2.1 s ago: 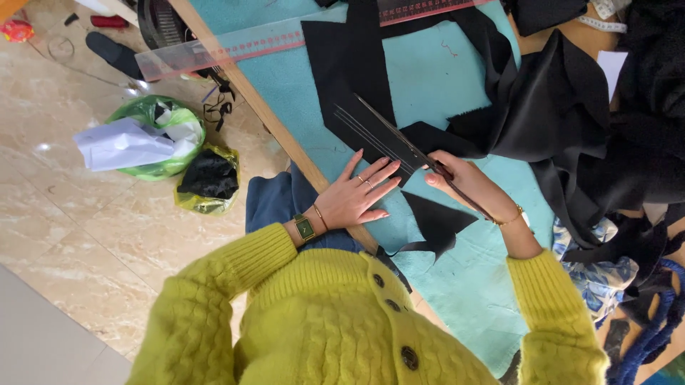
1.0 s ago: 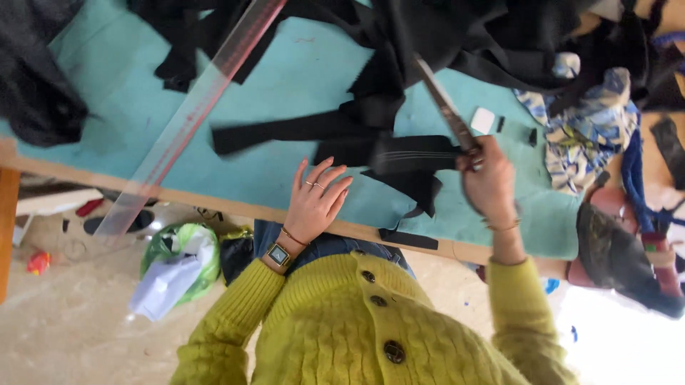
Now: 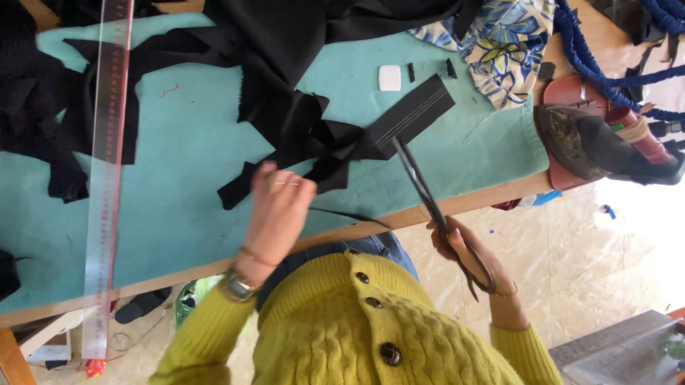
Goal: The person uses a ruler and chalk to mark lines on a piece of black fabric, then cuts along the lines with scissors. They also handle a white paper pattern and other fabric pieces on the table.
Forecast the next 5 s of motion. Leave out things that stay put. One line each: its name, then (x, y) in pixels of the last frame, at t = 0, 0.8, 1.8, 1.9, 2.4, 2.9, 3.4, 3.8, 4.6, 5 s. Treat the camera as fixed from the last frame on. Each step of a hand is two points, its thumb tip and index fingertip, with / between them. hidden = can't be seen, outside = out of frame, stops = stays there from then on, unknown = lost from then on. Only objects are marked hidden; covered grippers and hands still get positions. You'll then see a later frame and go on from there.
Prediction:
large tailor's scissors: (439, 219) (425, 205) (420, 197) (420, 197) (446, 183) (444, 191) (472, 181) (461, 172) (462, 183) (467, 190)
chalk-lined black fabric rectangle: (411, 115) (411, 115) (411, 115) (411, 115) (411, 115) (415, 113) (377, 89) (353, 118) (358, 116) (360, 116)
black fabric remnant with ragged strips: (298, 139) (290, 140) (286, 137) (284, 138) (239, 108) (192, 117) stops
left hand: (313, 192)/(307, 194) (361, 166)/(363, 140) (360, 165)/(363, 138) (360, 166)/(363, 138) (212, 119)/(221, 104) (395, 133)/(389, 103) (380, 81)/(379, 76) (381, 141)/(378, 139) (391, 153)/(396, 143) (391, 147)/(396, 137)
right hand: (450, 226)/(430, 240) (436, 210)/(409, 214) (418, 206)/(412, 208) (419, 204)/(414, 209) (459, 197)/(434, 196) (452, 205)/(429, 202) (485, 197)/(459, 193) (474, 185)/(450, 180) (488, 194)/(450, 195) (496, 204)/(453, 192)

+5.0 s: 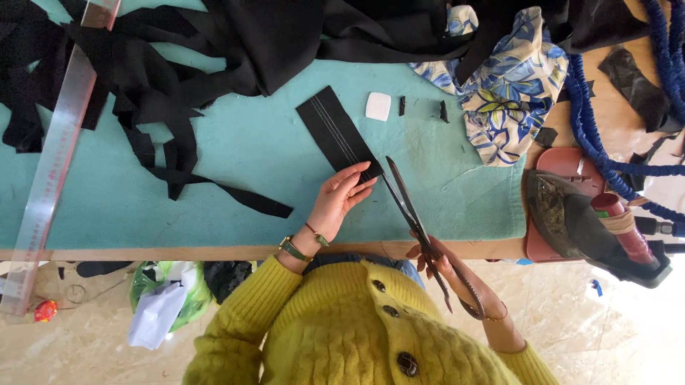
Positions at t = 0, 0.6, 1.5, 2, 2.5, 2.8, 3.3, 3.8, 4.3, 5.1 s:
large tailor's scissors: (423, 237) (426, 241) (398, 223) (394, 218) (392, 216) (391, 214) (391, 215) (389, 209) (390, 208) (383, 196)
left hand: (359, 173)/(367, 164) (351, 190)/(360, 180) (355, 189)/(364, 184) stops
right hand: (444, 261)/(411, 235) (451, 264)/(417, 238) (410, 246)/(391, 223) (406, 242)/(389, 216) (404, 241)/(387, 215) (403, 237)/(387, 218) (405, 233)/(385, 221) (396, 231)/(384, 218) (399, 227)/(384, 222) (394, 215)/(383, 218)

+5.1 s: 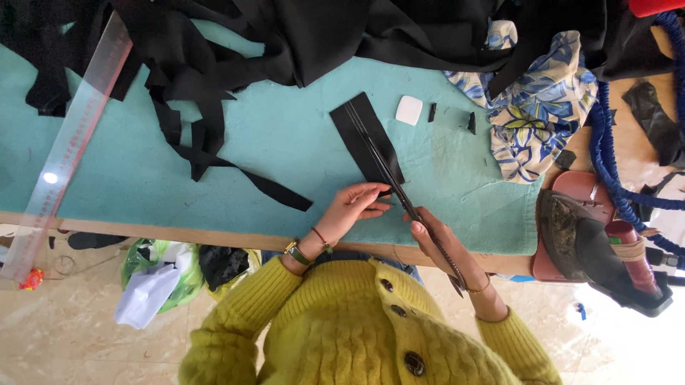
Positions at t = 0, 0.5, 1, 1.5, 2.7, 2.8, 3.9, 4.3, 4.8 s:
large tailor's scissors: (406, 201) (406, 201) (396, 185) (397, 185) (397, 180) (397, 180) (479, 181) (480, 167) (477, 174)
chalk-lined black fabric rectangle: (367, 141) (370, 143) (370, 142) (371, 142) (369, 143) (369, 143) (379, 153) (422, 186) (449, 235)
left hand: (378, 191)/(388, 186) (349, 136)/(349, 108) (350, 136)/(346, 103) (351, 136)/(346, 104) (350, 137)/(342, 104) (349, 138)/(342, 104) (371, 122)/(362, 112) (427, 195)/(424, 189) (464, 245)/(462, 222)
right hand: (416, 221)/(402, 222) (419, 223)/(402, 222) (404, 207)/(393, 203) (404, 204)/(393, 205) (396, 192)/(390, 202) (396, 193)/(392, 203) (465, 205)/(501, 178) (451, 218)/(489, 177) (434, 245)/(426, 254)

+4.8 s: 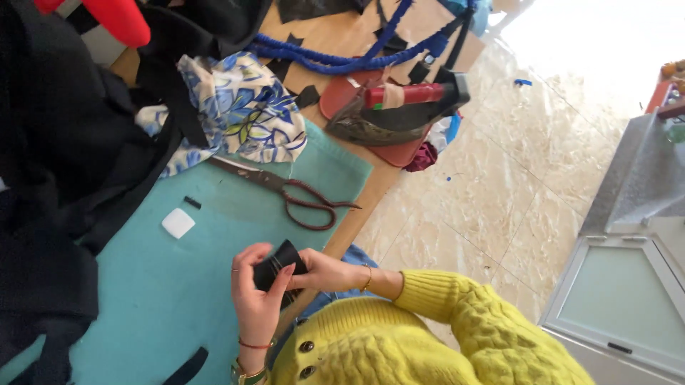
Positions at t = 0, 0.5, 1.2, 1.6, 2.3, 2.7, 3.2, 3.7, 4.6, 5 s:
chalk-lined black fabric rectangle: (278, 267) (240, 315) outside outside outside outside outside outside outside outside
left hand: (286, 266)/(269, 254) (218, 321)/(243, 286) outside outside outside outside outside outside outside/(174, 382) outside/(175, 380)
right hand: (281, 284)/(292, 289) (235, 332)/(250, 323) outside outside outside outside outside outside (283, 377)/outside (283, 375)/outside

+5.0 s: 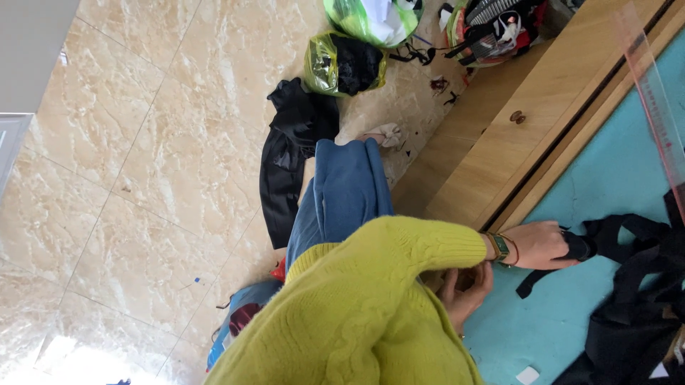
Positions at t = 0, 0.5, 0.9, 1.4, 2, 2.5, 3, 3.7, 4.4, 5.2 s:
chalk-lined black fabric rectangle: (578, 247) (576, 247) (573, 249) (576, 253) (573, 249) (573, 249) (574, 248) (572, 247) (577, 250) (669, 103)
left hand: (578, 266)/(544, 258) (575, 267)/(542, 258) (574, 268)/(542, 259) (574, 274)/(549, 266) (569, 268)/(539, 262) (569, 268)/(541, 260) (570, 267)/(539, 260) (569, 264)/(539, 257) (581, 269)/(544, 254) outside/(663, 128)
right hand: (456, 269)/(488, 262) (451, 269)/(474, 263) (447, 274)/(476, 267) (441, 275)/(467, 267) (448, 272)/(483, 264) (448, 270)/(481, 263) (447, 270)/(482, 263) (442, 263)/(480, 259) (445, 258)/(457, 251) (465, 218)/(501, 214)

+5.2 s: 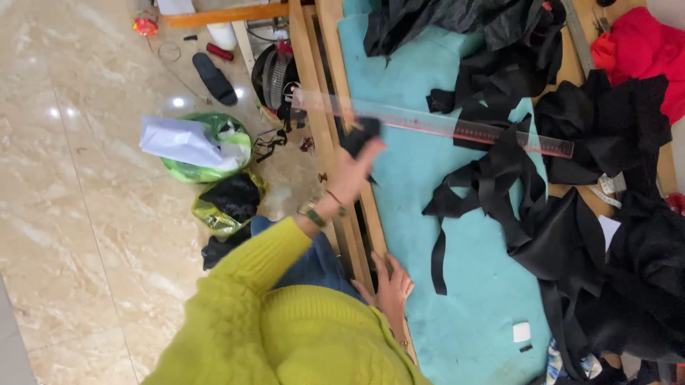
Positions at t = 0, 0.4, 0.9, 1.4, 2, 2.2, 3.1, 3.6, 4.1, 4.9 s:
chalk-lined black fabric rectangle: (362, 137) (317, 56) (404, 29) (395, 7) outside outside hidden hidden hidden hidden
black fabric remnant with ragged strips: (492, 187) (492, 187) (492, 187) (492, 187) (492, 187) (492, 187) (484, 182) (451, 259) (537, 371) (543, 359)
wooden drawer with knob: (334, 198) (332, 174) (335, 158) (345, 175) hidden hidden hidden hidden hidden hidden
crumpled dark grey garment: (439, 21) (439, 21) outside outside outside outside hidden hidden hidden hidden
left hand: (382, 144)/(380, 145) (346, 47)/(318, 66) (430, 3)/(410, 15) outside outside (388, 0)/outside (451, 205)/(476, 170) (461, 328)/(462, 317) (487, 281)/(495, 275) (504, 278)/(501, 272)
right hand: (354, 281)/(372, 256) (376, 251)/(389, 234) (382, 244)/(391, 235) (383, 243)/(392, 241) (393, 241)/(397, 238) (393, 240)/(398, 236) (455, 311)/(470, 307) (478, 303)/(486, 289) outside outside

